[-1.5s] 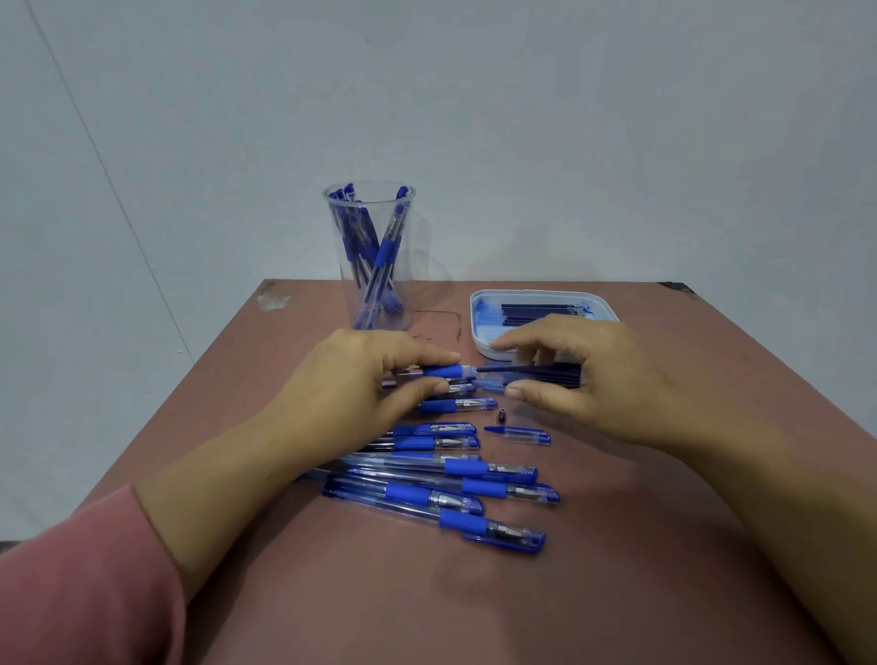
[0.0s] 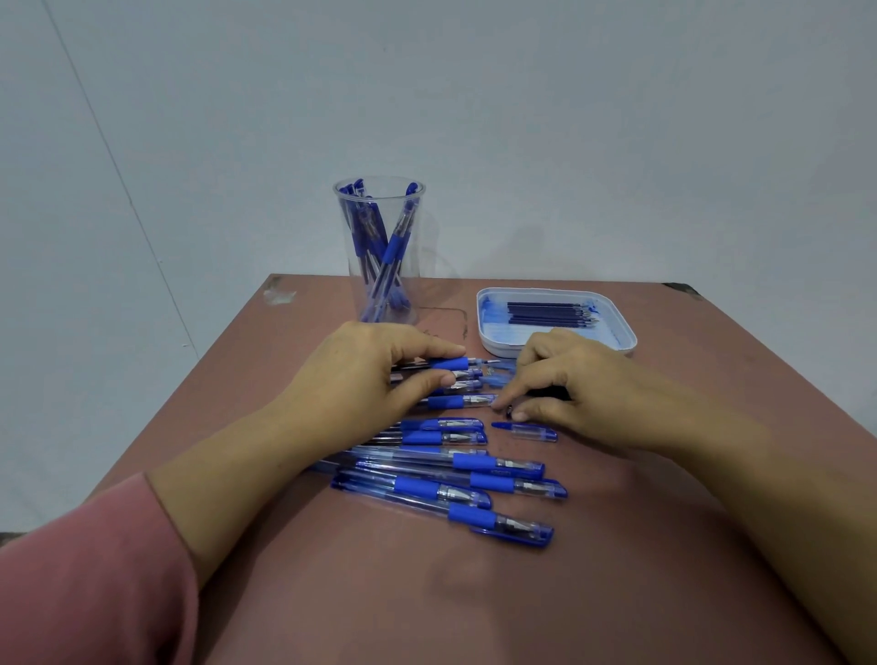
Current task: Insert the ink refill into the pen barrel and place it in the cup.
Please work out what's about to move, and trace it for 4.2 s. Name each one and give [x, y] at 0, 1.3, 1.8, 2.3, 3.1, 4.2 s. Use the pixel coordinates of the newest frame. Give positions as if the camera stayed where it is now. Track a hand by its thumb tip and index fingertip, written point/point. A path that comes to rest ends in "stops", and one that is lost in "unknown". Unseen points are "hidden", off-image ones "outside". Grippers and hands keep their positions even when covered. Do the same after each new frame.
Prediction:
clear and blue pen cap: [528, 431] [528, 431] [528, 431] [528, 431] [524, 415] [500, 365]
small metal pen tip: [507, 413] [492, 370] [492, 368] [495, 369] [483, 358] hidden
right hand: [508, 413]/[487, 403] [489, 366]/[480, 361] [487, 376]/[485, 361] [487, 378]/[483, 353] [522, 423]/[525, 415] [492, 368]/[485, 355]

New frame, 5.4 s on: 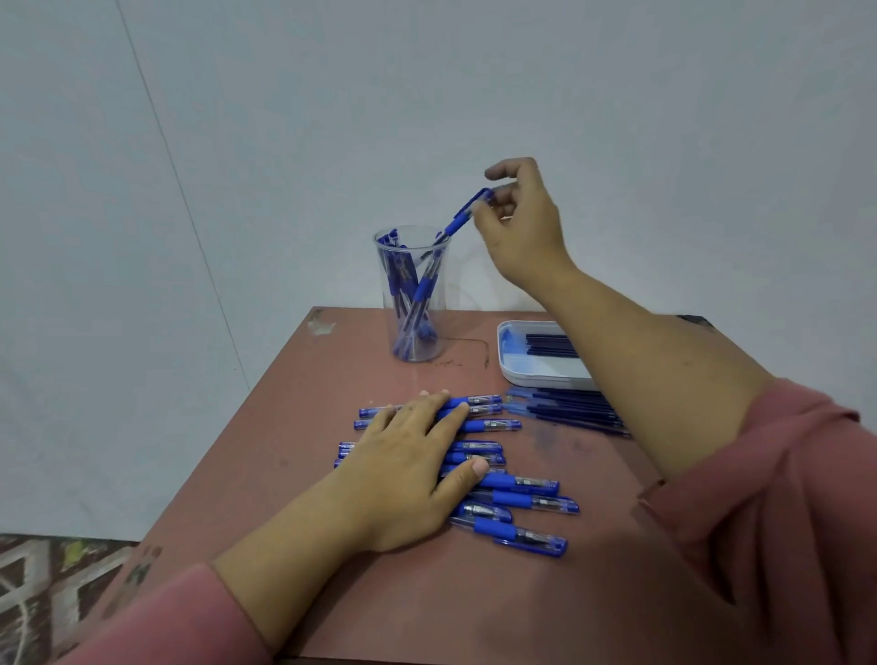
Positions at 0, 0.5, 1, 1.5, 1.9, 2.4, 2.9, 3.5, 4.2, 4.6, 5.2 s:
clear pen with blue grip: [441, 240] [415, 299] hidden hidden hidden hidden hidden hidden hidden hidden hidden
clear pen with blue grip: [473, 479] [473, 479] [482, 477] [480, 409] [479, 400] [469, 398] [447, 399] [457, 401] stops
clear and blue pen cap: [537, 487] [537, 487] [536, 480] [543, 402] [537, 395] [534, 392] [541, 440] [538, 460] stops
left hand: [479, 460]/[470, 394] [478, 459]/[471, 392] [478, 456]/[467, 393] [512, 412]/[515, 386] [519, 406]/[514, 384] [500, 401]/[508, 389] [484, 405]/[490, 385] [487, 406]/[505, 377] stops
right hand: [480, 203]/[485, 182] [498, 293]/[479, 278] [523, 486]/[524, 476] [535, 414]/[535, 395] [530, 404]/[532, 385] [531, 394]/[534, 384] [533, 443]/[542, 435] [512, 396]/[509, 401] [508, 409]/[511, 390] stops

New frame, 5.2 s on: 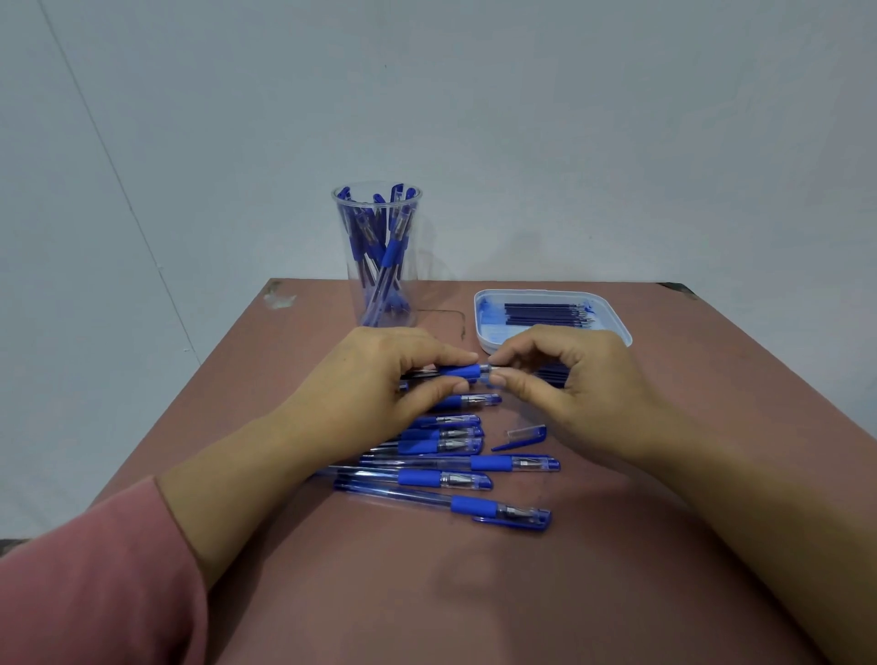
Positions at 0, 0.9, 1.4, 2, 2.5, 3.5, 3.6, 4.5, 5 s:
clear pen with blue grip: [432, 374] [427, 372] [411, 364] [405, 360] [406, 361] [427, 372] [426, 369] [423, 357] [415, 355]
small metal pen tip: [492, 369] [493, 367] [515, 362] [532, 369] [502, 418] stops
blue ink refill: hidden hidden [471, 360] [466, 356] [469, 358] [489, 368] [511, 363] [549, 365] [552, 366]
left hand: [464, 379]/[485, 351] [463, 377]/[481, 358] [444, 370]/[458, 352] [440, 366]/[450, 347] [439, 368]/[450, 351] [461, 379]/[479, 349] [456, 371]/[472, 344] [441, 366]/[457, 339] [440, 365]/[453, 336]
right hand: [488, 376]/[488, 365] [491, 372]/[485, 357] [515, 364]/[510, 359] [530, 370]/[523, 368] [508, 391]/[494, 382] [507, 374]/[482, 355] [523, 367]/[500, 352] [546, 373]/[534, 359] [549, 320]/[530, 304]

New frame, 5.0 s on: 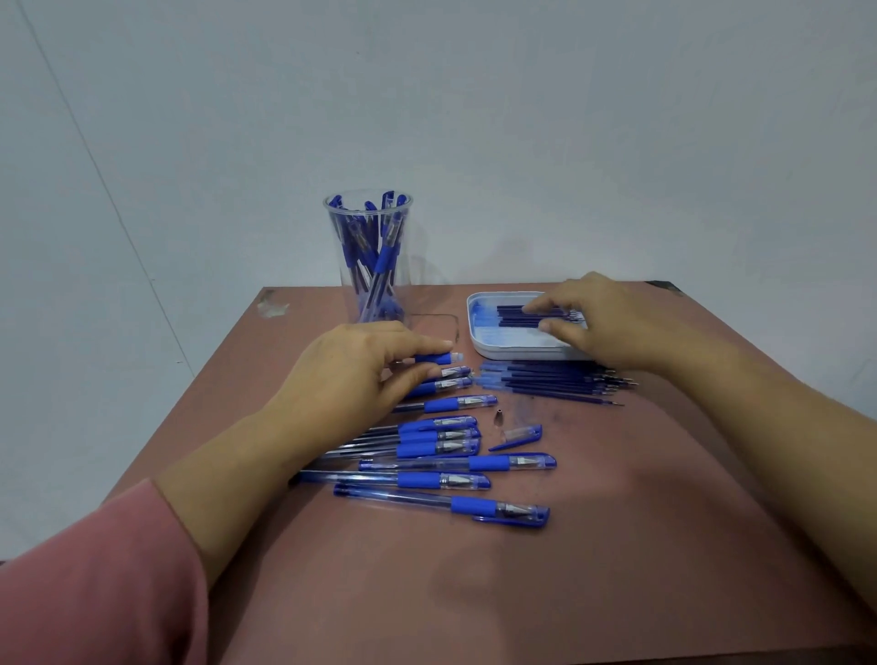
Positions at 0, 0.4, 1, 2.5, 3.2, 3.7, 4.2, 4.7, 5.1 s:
clear pen with blue grip: [411, 359] [403, 355] [400, 355] [410, 359] [417, 373] [417, 368] [423, 372] [418, 371] [417, 369]
small metal pen tip: [499, 418] [499, 418] [499, 418] [499, 418] [499, 418] [499, 418] [499, 418] [498, 418] [508, 362]
blue ink refill: [534, 324] [528, 327] [529, 321] [525, 361] [512, 372] [499, 361] [453, 370] [433, 369] [432, 367]
left hand: [436, 367]/[448, 339] [429, 362]/[442, 335] [427, 362]/[441, 335] [442, 365]/[451, 340] [452, 378]/[463, 352] [453, 372]/[463, 346] [460, 379]/[469, 354] [450, 376]/[461, 350] [449, 374]/[460, 347]
right hand: [541, 320]/[522, 306] [529, 327]/[519, 317] [532, 318]/[516, 314] [536, 370]/[510, 346] [507, 378]/[478, 350] [521, 368]/[510, 348] [500, 368]/[491, 362] [497, 415]/[475, 405] [512, 371]/[511, 364]

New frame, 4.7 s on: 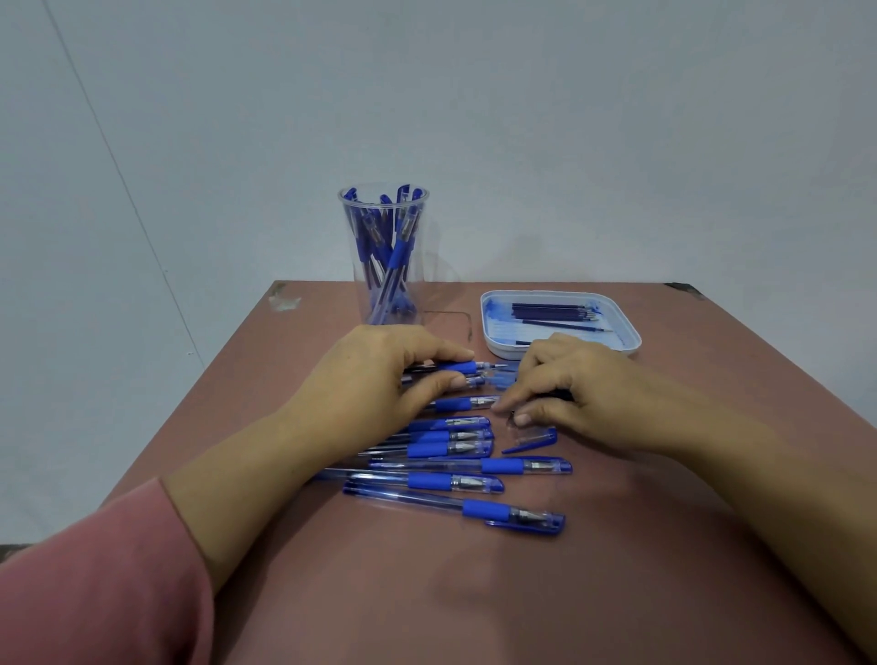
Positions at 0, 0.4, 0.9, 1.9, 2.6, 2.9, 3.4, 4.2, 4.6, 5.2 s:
clear pen with blue grip: [430, 369] [429, 366] [438, 374] [441, 376] [441, 371] [431, 368] [428, 367] [444, 376] [455, 359] [528, 137]
clear and blue pen cap: [533, 439] [533, 439] [533, 439] [533, 439] [533, 439] [533, 439] [530, 386] [509, 373] [521, 345] [593, 111]
small metal pen tip: [511, 420] [524, 363] [501, 370] [499, 372] [502, 368] [492, 365] [491, 364] hidden hidden hidden
left hand: [463, 375]/[475, 349] [462, 373]/[474, 345] [472, 381]/[489, 353] [475, 383]/[488, 355] [474, 378]/[486, 349] [466, 377]/[476, 349] [456, 375]/[475, 348] [464, 380]/[482, 358] [472, 380]/[467, 326] [454, 443]/[421, 361]
right hand: [510, 417]/[488, 405] [527, 371]/[527, 364] [495, 377]/[493, 368] [499, 366]/[497, 364] [498, 370]/[496, 359] [508, 394]/[500, 357] [537, 397]/[534, 388] [507, 377]/[498, 366] [516, 352]/[514, 343] [589, 108]/[589, 101]

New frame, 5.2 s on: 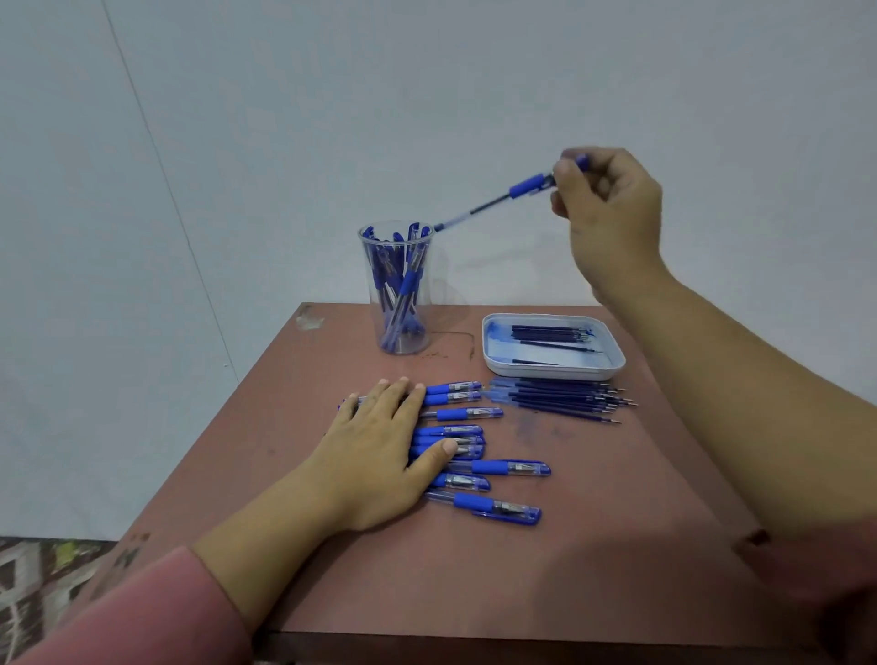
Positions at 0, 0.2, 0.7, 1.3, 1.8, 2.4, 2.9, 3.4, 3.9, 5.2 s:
clear pen with blue grip: [507, 196] [459, 195] [406, 289] stops
clear pen with blue grip: [425, 414] [425, 414] [425, 414] [428, 414] [447, 386] [445, 377] [435, 381] stops
clear and blue pen cap: [565, 171] [502, 167] hidden hidden hidden hidden hidden hidden hidden hidden
clear and blue pen cap: [485, 413] [485, 413] [485, 413] [484, 412] [510, 374] [504, 370] [518, 367] [512, 424] [511, 436] [511, 436]
left hand: [447, 443]/[425, 376] [449, 441]/[426, 375] [447, 441]/[427, 375] [447, 440]/[427, 374] [478, 402]/[467, 337] [481, 382]/[486, 364] [459, 381]/[477, 372] [465, 393]/[478, 367] stops
right hand: [562, 168]/[562, 163] [502, 157]/[520, 146] [433, 231]/[432, 226] [485, 420]/[473, 400] [504, 374]/[496, 375] [496, 380]/[495, 368] [515, 373]/[511, 366] [512, 434]/[509, 423] [479, 381]/[477, 385] [474, 393]/[476, 374]

